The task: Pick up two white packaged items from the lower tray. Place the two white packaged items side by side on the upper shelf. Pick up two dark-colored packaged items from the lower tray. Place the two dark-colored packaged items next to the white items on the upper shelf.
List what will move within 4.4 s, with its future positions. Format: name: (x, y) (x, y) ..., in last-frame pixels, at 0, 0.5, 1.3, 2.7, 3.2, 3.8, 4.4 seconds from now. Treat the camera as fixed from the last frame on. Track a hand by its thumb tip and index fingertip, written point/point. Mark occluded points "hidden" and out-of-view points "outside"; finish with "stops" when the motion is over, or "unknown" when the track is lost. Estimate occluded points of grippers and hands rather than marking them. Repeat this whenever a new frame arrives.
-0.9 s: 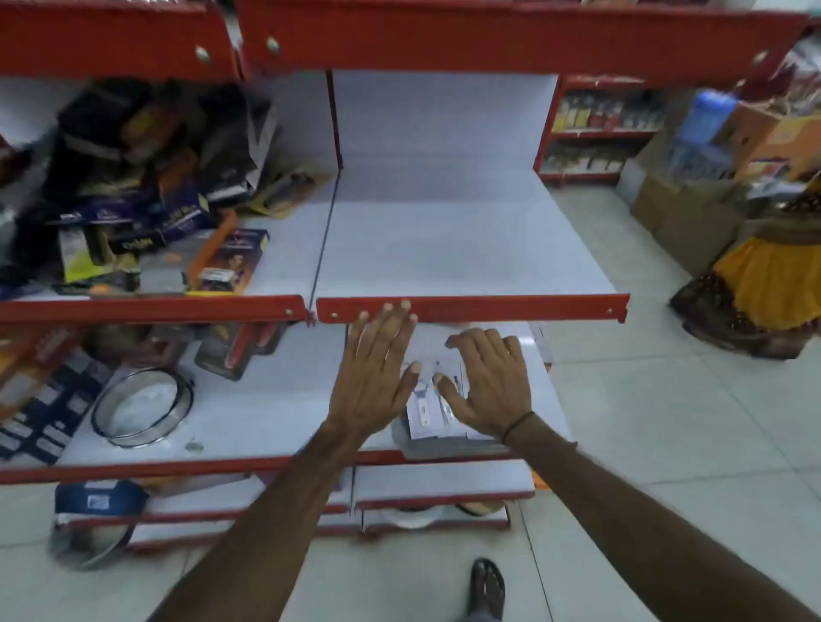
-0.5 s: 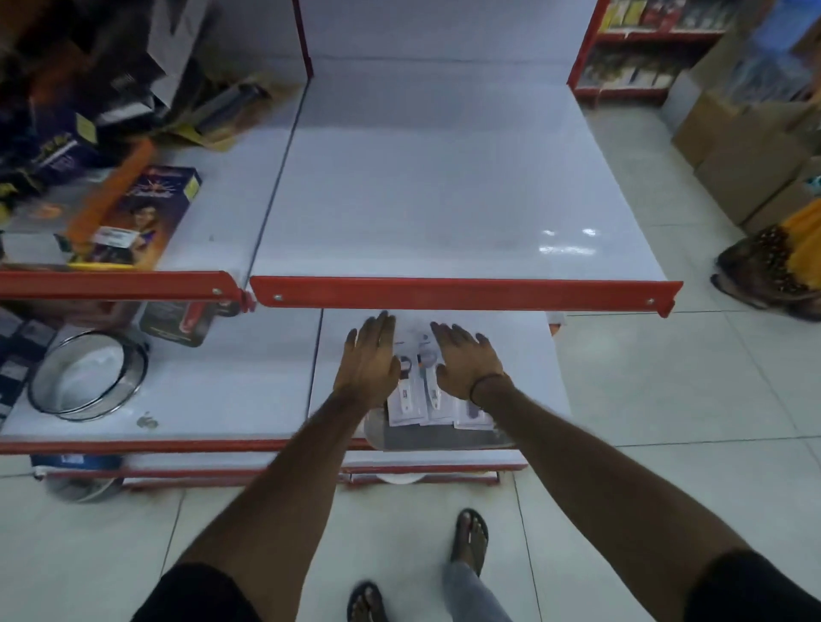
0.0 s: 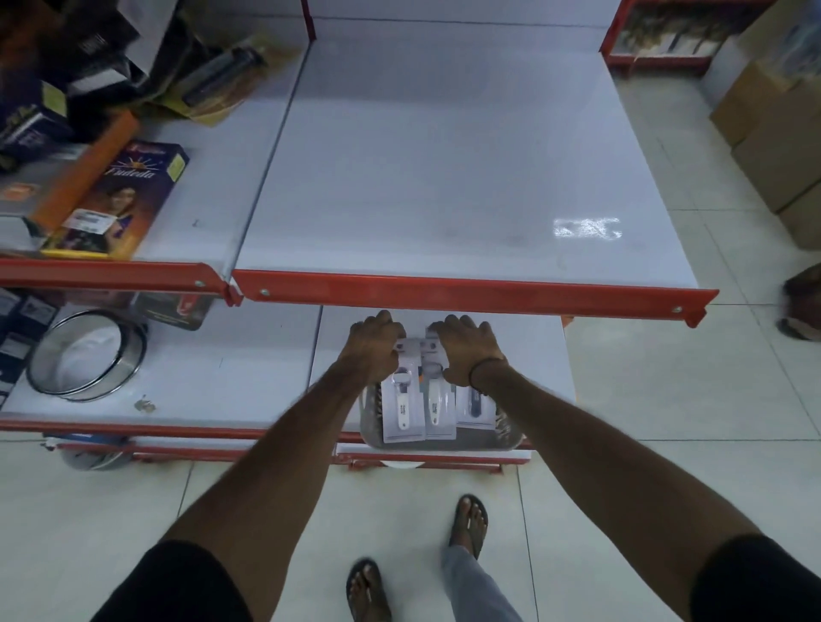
packaged white bottle opener: (403, 395) (375, 413) (334, 193) (354, 216) stops
packaged white bottle opener: (436, 392) (433, 410) (438, 182) (425, 230) stops
packaged dark bottle opener: hidden hidden (443, 381) (443, 381) (446, 390) (495, 326) (515, 218)
packaged dark bottle opener: (476, 401) (476, 401) (476, 401) (476, 401) (482, 393) (579, 335) (570, 223)
left hand: (394, 356)/(399, 336) (360, 369)/(376, 367) (308, 100)/(333, 98) (434, 361)/(439, 324) (434, 346)/(443, 335) (469, 193)/(503, 173) (493, 164)/(508, 161)
right hand: (447, 371)/(438, 330) (454, 377)/(435, 373) (481, 102)/(453, 91) (481, 370)/(490, 325) (491, 352)/(482, 341) (624, 221)/(594, 213) (584, 158)/(558, 154)

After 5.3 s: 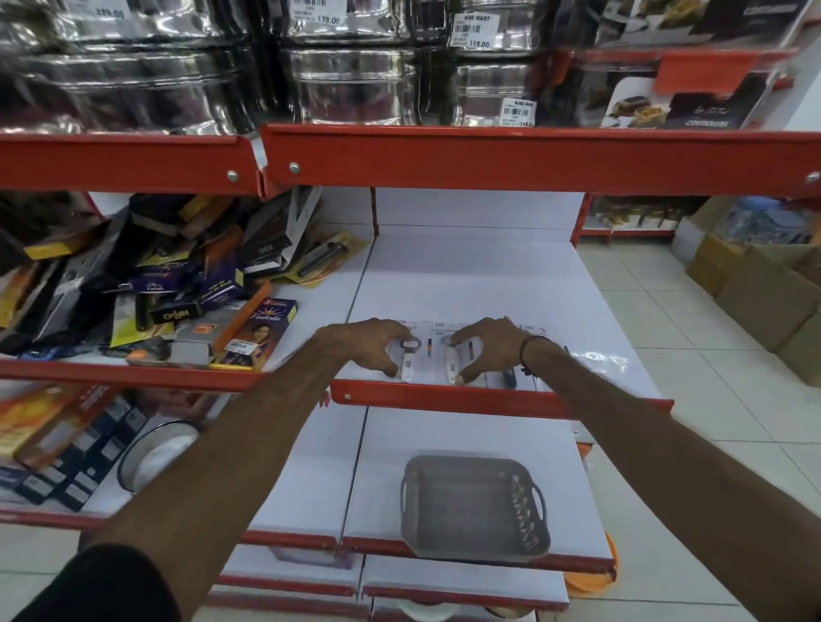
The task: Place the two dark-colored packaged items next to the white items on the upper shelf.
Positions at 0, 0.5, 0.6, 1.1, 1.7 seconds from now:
packaged white bottle opener: (408, 355) (430, 348) stops
packaged dark bottle opener: (508, 376) (508, 376) (508, 376) (508, 376) (508, 356)
left hand: (396, 372)/(411, 334) (450, 372)/(450, 335) (449, 376)/(452, 339) (462, 369)/(457, 335) (498, 379)/(495, 350)
right hand: (454, 379)/(450, 342) (517, 374)/(509, 333) (518, 382)/(511, 342) (520, 378)/(512, 331) (550, 381)/(537, 341)

